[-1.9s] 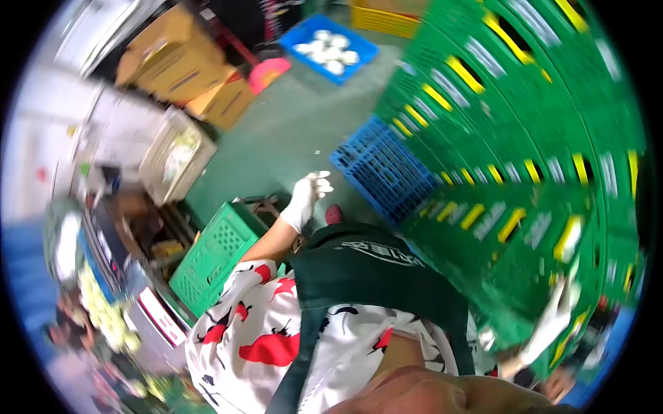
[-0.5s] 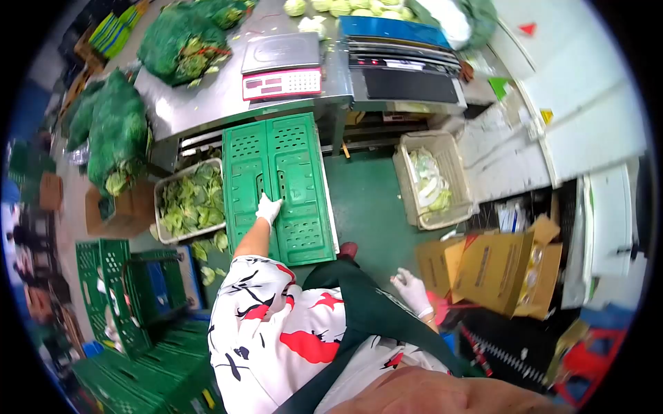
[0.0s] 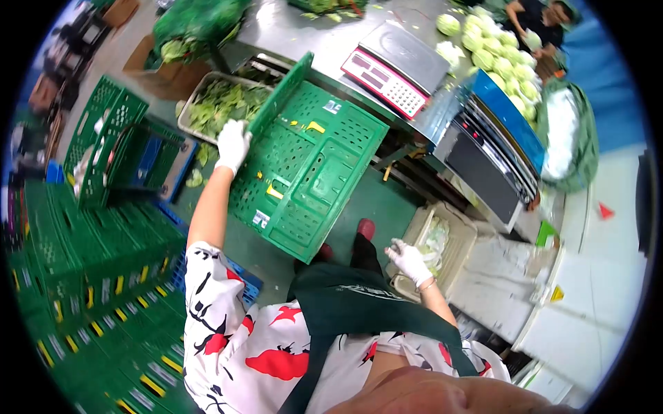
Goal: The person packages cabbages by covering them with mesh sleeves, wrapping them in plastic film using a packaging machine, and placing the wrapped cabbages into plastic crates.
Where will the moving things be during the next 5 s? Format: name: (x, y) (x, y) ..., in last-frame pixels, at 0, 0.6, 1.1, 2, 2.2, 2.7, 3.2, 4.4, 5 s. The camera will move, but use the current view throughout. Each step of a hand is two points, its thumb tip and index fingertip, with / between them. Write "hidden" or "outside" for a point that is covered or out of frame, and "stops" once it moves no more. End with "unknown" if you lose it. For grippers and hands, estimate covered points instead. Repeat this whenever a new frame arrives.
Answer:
green folding crate: (306, 171) (296, 158) (295, 151) (297, 145) (309, 132) (417, 84) (501, 85) stops
left hand: (249, 133)/(243, 122) (307, 169)/(294, 172) (339, 181)/(340, 183) (290, 228)/(292, 240) (281, 227)/(281, 241) (418, 128)/(417, 108) (511, 79)/(506, 71) (490, 111)/(489, 92) (533, 113)/(531, 102)
right hand: (386, 250)/(394, 241) (389, 178)/(385, 164) (319, 129)/(322, 124) (359, 80)/(349, 60) (359, 79)/(352, 60) (467, 129)/(467, 114) (542, 134)/(538, 132) (535, 154)/(544, 157) (570, 175)/(567, 167)

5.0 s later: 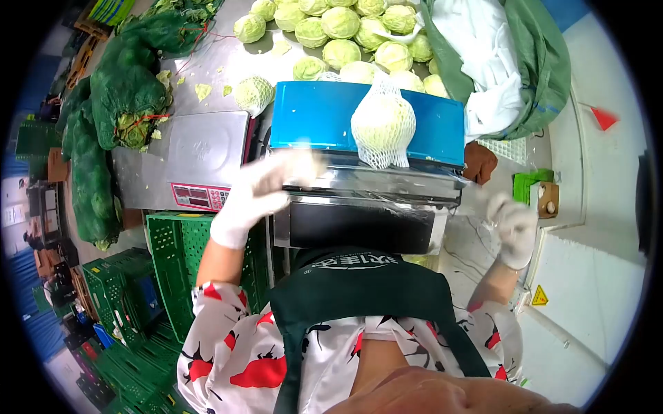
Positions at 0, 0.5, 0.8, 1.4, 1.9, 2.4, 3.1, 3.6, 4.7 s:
cabbage in mesh sleeve: (383, 124) (375, 130) (363, 242) (354, 236) (358, 263) (291, 263) (212, 244) stops
cabbage in mesh sleeve: (359, 73) (359, 73) (359, 73) (359, 73) (359, 73) (359, 73) (358, 79) (365, 62) (373, 126)
left hand: (301, 206)/(304, 162) (369, 144)/(364, 121) (351, 233)/(358, 235) (302, 244)/(306, 228) (335, 260)/(336, 253) (269, 230)/(304, 235) (185, 229)/(185, 227) (358, 86)/(332, 51) (294, 178)/(279, 154)
right hand: (486, 237)/(483, 212) (392, 142)/(395, 113) (383, 233)/(375, 230) (411, 247)/(405, 251) (347, 262)/(340, 251) (380, 176)/(384, 158) (356, 89)/(362, 61) (381, 43)/(368, 53) (420, 184)/(420, 175)

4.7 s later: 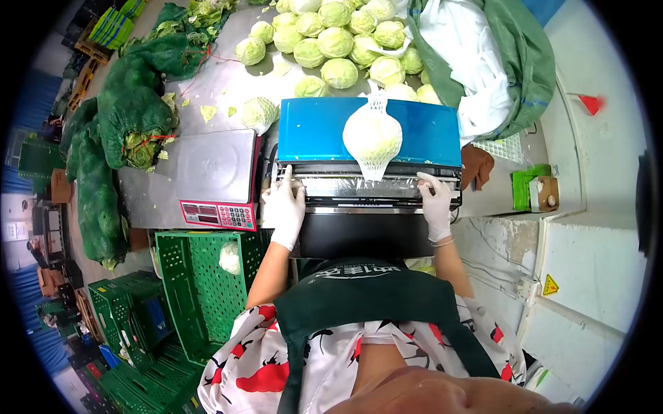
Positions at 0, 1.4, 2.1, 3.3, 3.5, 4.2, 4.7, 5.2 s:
cabbage in mesh sleeve: (373, 136) (368, 246) (367, 268) (249, 340) stops
small pale green cabbage: (311, 88) (311, 88) (311, 88) (311, 88) (311, 88) (234, 103) (196, 169) (197, 172)
white foam mesh sleeve: hidden hidden hidden hidden hidden (467, 66) (453, 26) (368, 170)
left hand: (302, 189)/(287, 166) (340, 243)/(354, 248) (345, 277)/(342, 275) (208, 174)/(196, 163) (296, 88)/(281, 68) (237, 103)/(226, 98) (210, 168)/(180, 163) (267, 192)/(271, 175)
right hand: (421, 186)/(421, 178) (394, 241)/(382, 245) (361, 271)/(355, 267) (458, 89)/(456, 80) (456, 71)/(454, 61) (480, 66)/(471, 54) (481, 49)/(476, 38) (275, 159)/(280, 149)

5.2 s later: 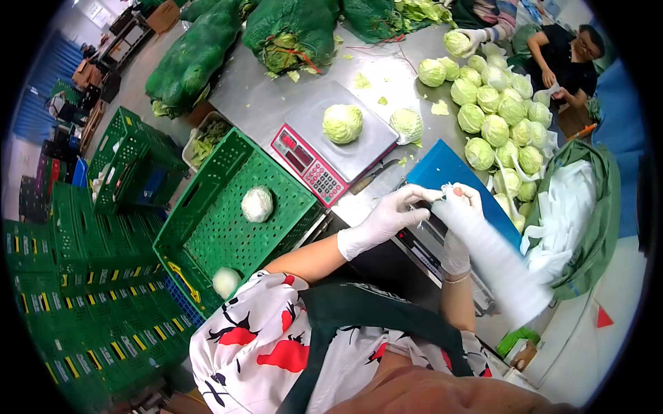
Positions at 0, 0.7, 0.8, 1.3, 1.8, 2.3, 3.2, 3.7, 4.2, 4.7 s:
small pale green cabbage: (342, 123) (342, 123) (342, 123) (342, 123) (354, 157) (481, 188) (500, 234) (498, 237) (498, 237) (500, 227)
small cabbage in mesh sleeve: (405, 125) (405, 125) (405, 125) (405, 125) (405, 125) (410, 125) (473, 207) (479, 209) (479, 209) (482, 195)
white foam mesh sleeve: (489, 254) (393, 236) (394, 199) (343, 127) (354, 158) (482, 181) (502, 229) (499, 234) (499, 234) (501, 225)
left hand: (427, 209)/(437, 200) (361, 189)/(374, 196) (369, 210)/(380, 217) (312, 121)/(316, 122) (337, 133)/(358, 127) (427, 124)/(424, 98) (467, 226)/(477, 183) (417, 204)/(422, 175) (417, 224)/(423, 221) (469, 209)/(485, 172)
right hand: (445, 191)/(451, 187) (421, 210)/(399, 204) (432, 172)/(412, 171) (368, 106)/(368, 120) (388, 132)/(376, 135) (500, 191)/(494, 178) (500, 239)/(516, 236) (504, 278)/(519, 282) (499, 315)/(497, 308) (490, 247)/(514, 220)

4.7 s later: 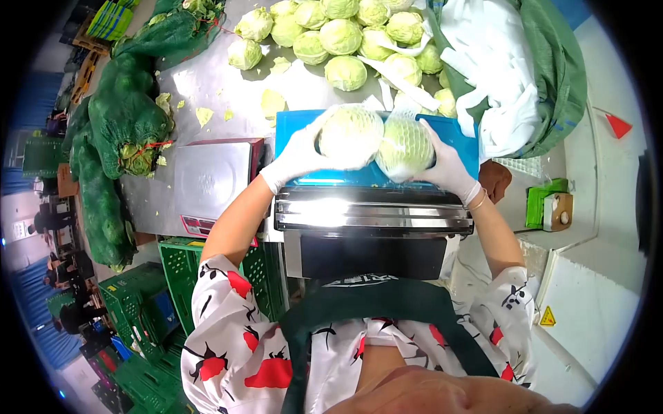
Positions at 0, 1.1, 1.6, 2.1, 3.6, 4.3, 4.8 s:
small pale green cabbage: (405, 148) (396, 267) (390, 286) (400, 307) hidden hidden hidden
small cabbage in mesh sleeve: (350, 137) (347, 264) (347, 281) (370, 306) hidden hidden hidden
pale green cabbage: (340, 36) (340, 36) (340, 36) (340, 36) (340, 36) (340, 36) (379, 159)
white foam mesh sleeve: (405, 145) (396, 267) (390, 286) (400, 307) hidden hidden hidden
white foam mesh sleeve: (400, 83) (400, 83) (400, 83) (400, 83) (400, 83) (404, 58) (446, 197)
left hand: (346, 167)/(335, 108) (319, 277)/(324, 265) (316, 286)/(322, 285) (334, 297)/(346, 283) (237, 142)/(221, 126) (353, 46)/(324, 22) (382, 182)/(368, 123)
right hand: (411, 178)/(421, 121) (423, 284)/(417, 280) (418, 297)/(413, 304) (416, 264)/(404, 265) (412, 126)/(423, 114) (450, 82)/(447, 73) (488, 115)/(475, 107)

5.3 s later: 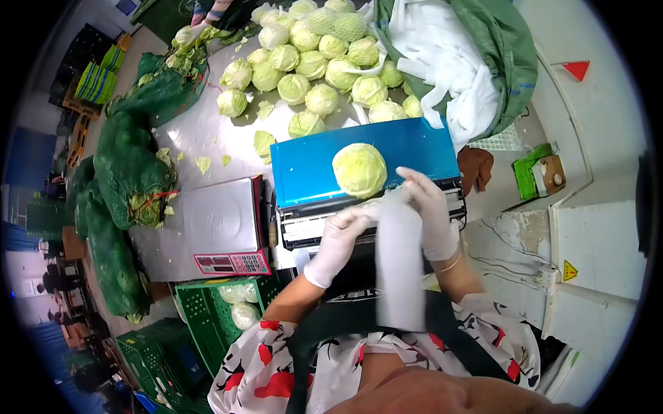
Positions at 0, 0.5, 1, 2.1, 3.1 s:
pale green cabbage: (359, 170) (359, 170) (359, 170) (373, 162) (361, 172)
white foam mesh sleeve: (400, 259) (386, 218) (356, 167) (370, 160) (359, 170)
left hand: (365, 216)/(373, 202) (338, 231)/(361, 230) (313, 169)/(314, 163) (344, 139)/(340, 125) (305, 249)/(292, 199)
right hand: (403, 191)/(396, 176) (420, 200)/(408, 192) (390, 145)/(389, 142) (372, 176)/(388, 138) (464, 232)/(456, 209)

